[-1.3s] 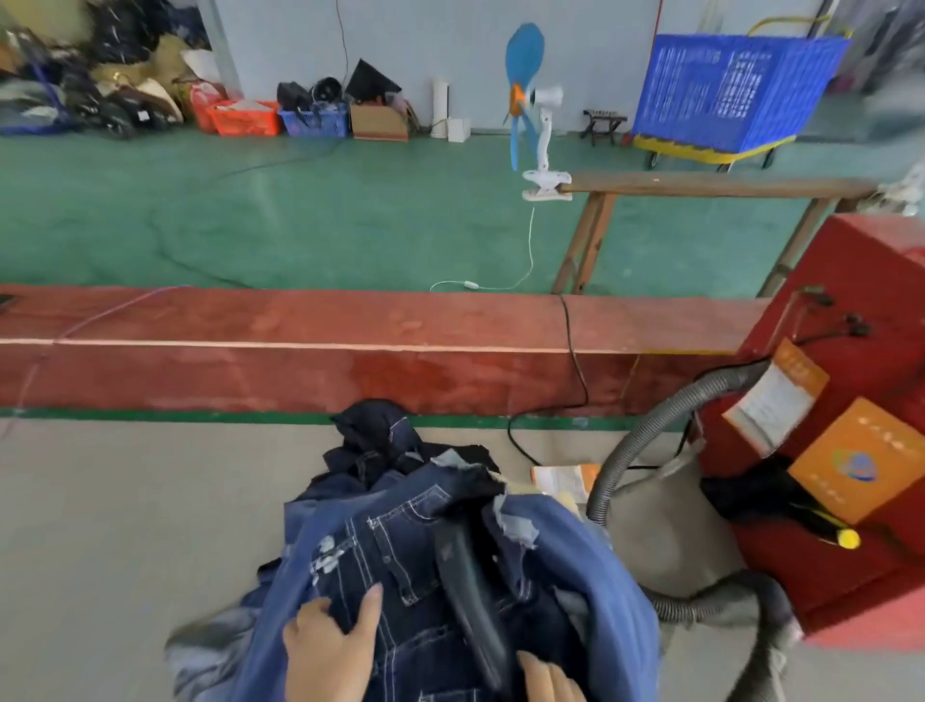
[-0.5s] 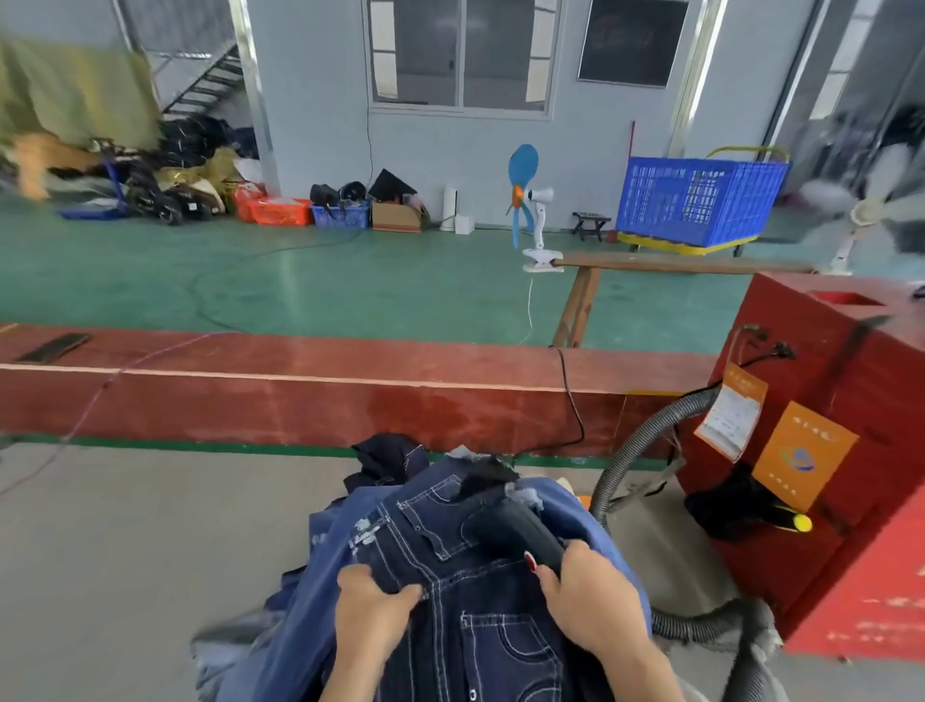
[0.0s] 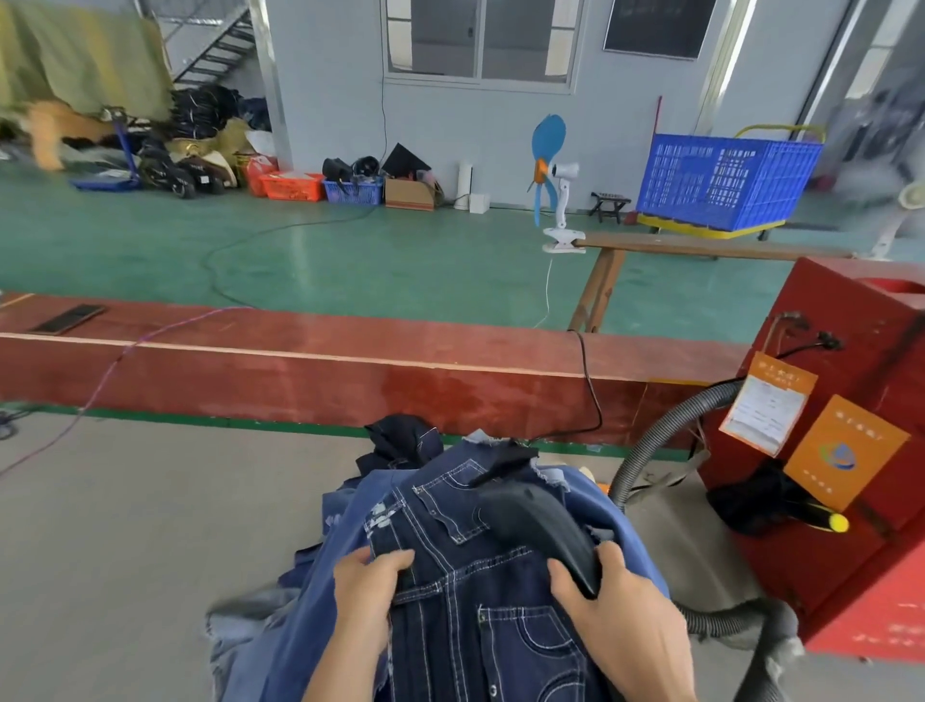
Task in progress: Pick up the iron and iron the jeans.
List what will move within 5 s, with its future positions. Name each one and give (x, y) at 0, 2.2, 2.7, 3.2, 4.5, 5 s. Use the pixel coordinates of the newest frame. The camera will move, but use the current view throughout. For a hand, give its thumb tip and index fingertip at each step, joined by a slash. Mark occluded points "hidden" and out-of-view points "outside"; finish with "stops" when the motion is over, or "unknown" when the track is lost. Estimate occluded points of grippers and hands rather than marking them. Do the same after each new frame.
black handheld iron with hose: (541, 527) hidden hidden (607, 541) (664, 549) (700, 563)
dark denim jeans with white stitching: (470, 586) hidden (475, 453) (462, 551) (440, 549) (465, 562)

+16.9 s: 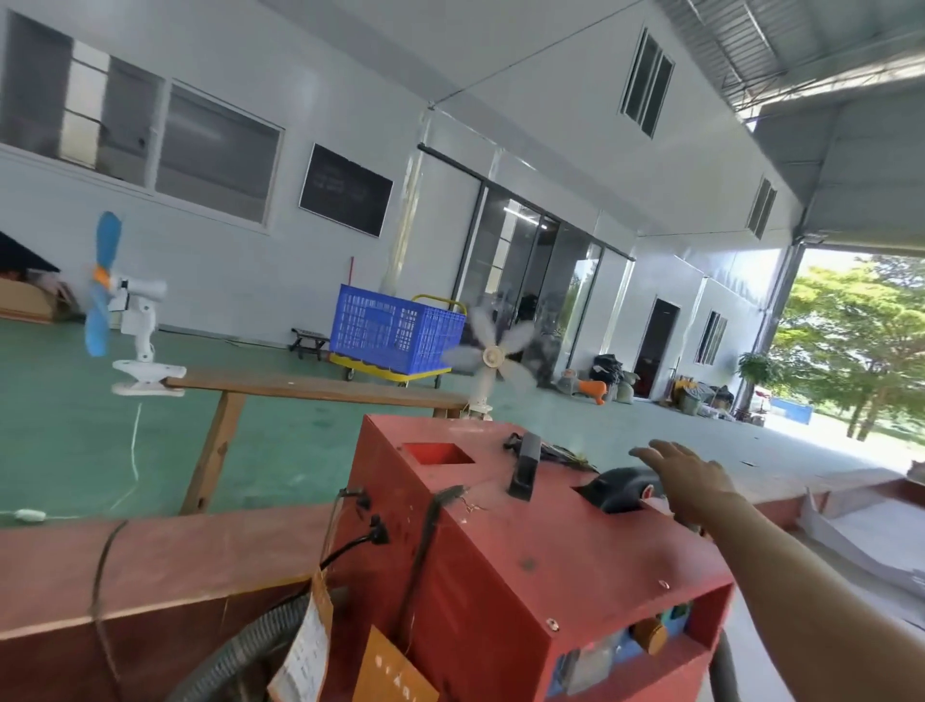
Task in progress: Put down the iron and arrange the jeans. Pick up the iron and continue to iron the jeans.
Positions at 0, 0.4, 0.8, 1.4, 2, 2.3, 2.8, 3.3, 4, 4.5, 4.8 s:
black handheld iron with hose: (622, 488) (549, 566) outside hidden hidden hidden hidden hidden hidden hidden hidden

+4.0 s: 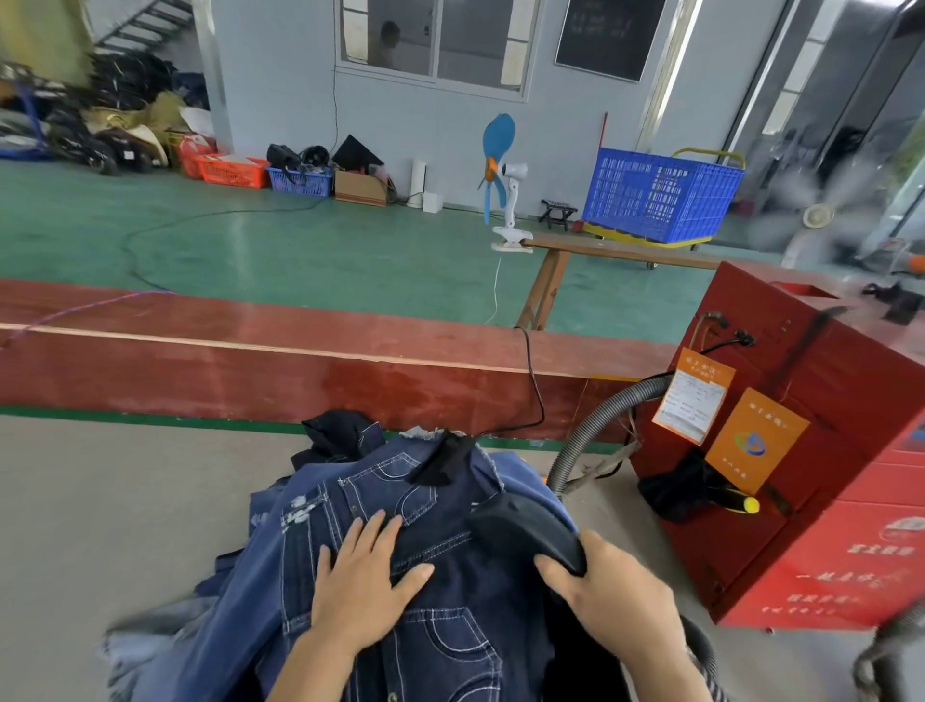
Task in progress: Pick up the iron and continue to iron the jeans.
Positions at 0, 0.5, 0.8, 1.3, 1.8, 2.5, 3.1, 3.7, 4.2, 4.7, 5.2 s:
black handheld iron with hose: (526, 531) (604, 478) (596, 489) (532, 528) (602, 495) (513, 559) (457, 549) (443, 520) (411, 544) (458, 501) (468, 519)
dark denim jeans with white stitching: (426, 572) (429, 580) (444, 564) (424, 582) (420, 561) (418, 560) (409, 576) (405, 577) (406, 589) (408, 575) (417, 575)
left hand: (430, 553)/(398, 503) (512, 500)/(508, 448) (486, 441)/(477, 443) (358, 526)/(325, 568) (349, 499)/(305, 469) (450, 624)/(340, 529) (430, 605)/(312, 541) (433, 615)/(312, 549) (432, 614)/(305, 550) (411, 592)/(280, 550) (386, 569)/(326, 556)
right hand: (534, 548)/(573, 561) (605, 498)/(624, 540) (595, 507)/(619, 545) (540, 547)/(570, 559) (601, 512)/(627, 553) (514, 577)/(564, 590) (459, 574)/(518, 589) (442, 539)/(489, 565) (412, 560)/(463, 577) (456, 522)/(497, 558) (466, 536)/(513, 568)

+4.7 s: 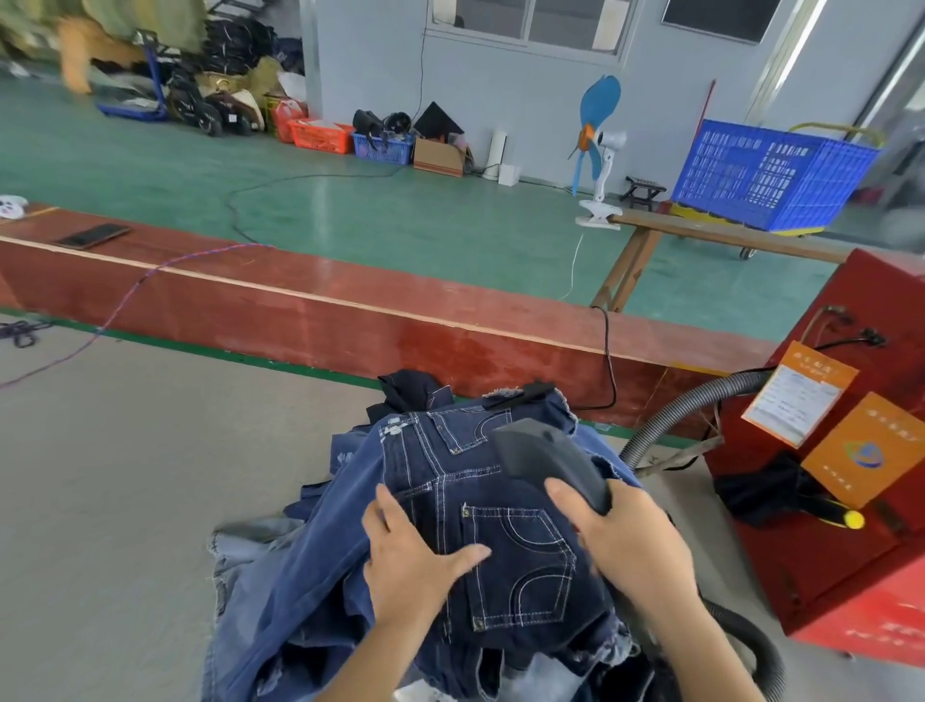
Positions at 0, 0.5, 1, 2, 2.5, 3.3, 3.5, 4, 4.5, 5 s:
black handheld iron with hose: (549, 460) (556, 480) (557, 479) (522, 483) (519, 487) (551, 487) (522, 495) (535, 471) (541, 491) (532, 485)
dark denim jeans with white stitching: (488, 524) (493, 527) (493, 528) (495, 536) stops
left hand: (492, 539)/(373, 483) (467, 515)/(408, 496) (482, 508)/(423, 483) (474, 519)/(454, 473) (475, 516)/(449, 459) (485, 520)/(449, 478) (476, 525)/(454, 489) (474, 523)/(460, 489) (477, 532)/(468, 496) (473, 521)/(470, 491)
right hand: (549, 479)/(584, 520) (555, 495)/(597, 533) (562, 500)/(605, 543) (526, 504)/(572, 532) (520, 506)/(565, 534) (560, 487)/(591, 530) (528, 496)/(568, 533) (546, 474)/(584, 514) (548, 486)/(586, 531) (535, 484)/(573, 522)

